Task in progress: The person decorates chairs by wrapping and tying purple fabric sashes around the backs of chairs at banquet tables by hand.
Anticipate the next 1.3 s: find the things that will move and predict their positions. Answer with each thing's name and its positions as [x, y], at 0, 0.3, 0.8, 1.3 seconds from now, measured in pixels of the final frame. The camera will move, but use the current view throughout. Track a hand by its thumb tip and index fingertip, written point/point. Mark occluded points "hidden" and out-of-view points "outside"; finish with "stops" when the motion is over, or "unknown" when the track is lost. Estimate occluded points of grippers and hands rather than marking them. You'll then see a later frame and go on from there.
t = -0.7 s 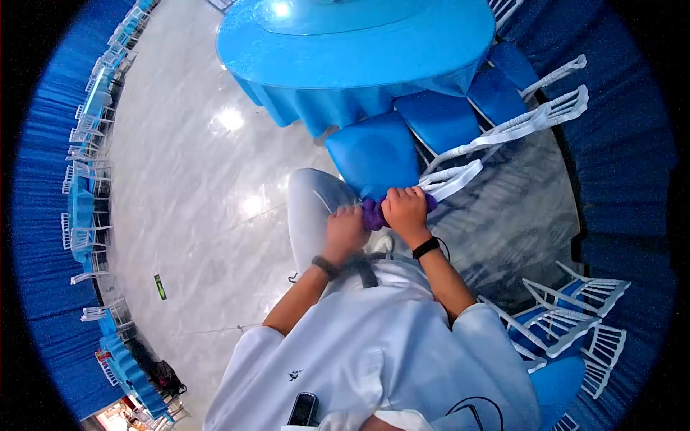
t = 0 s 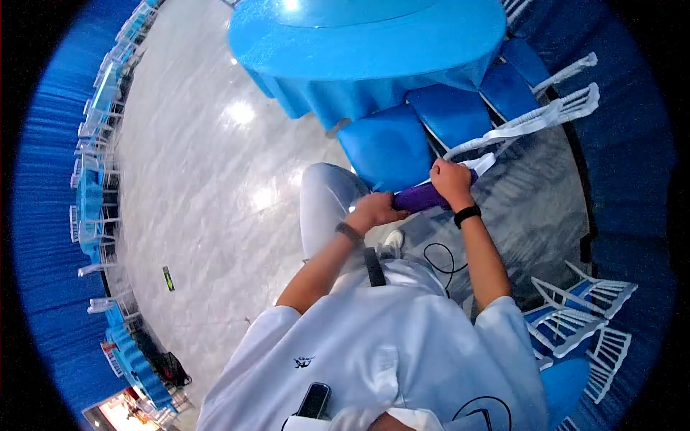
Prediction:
purple fabric cloth: [422, 196] [402, 203] [424, 198] [409, 201]
left hand: [407, 215]/[394, 203] [378, 216]/[371, 204] [400, 219]/[389, 211] [387, 221]/[375, 208]
right hand: [435, 167]/[440, 168] [406, 190]/[410, 191] [441, 168]/[441, 164] [412, 186]/[419, 184]

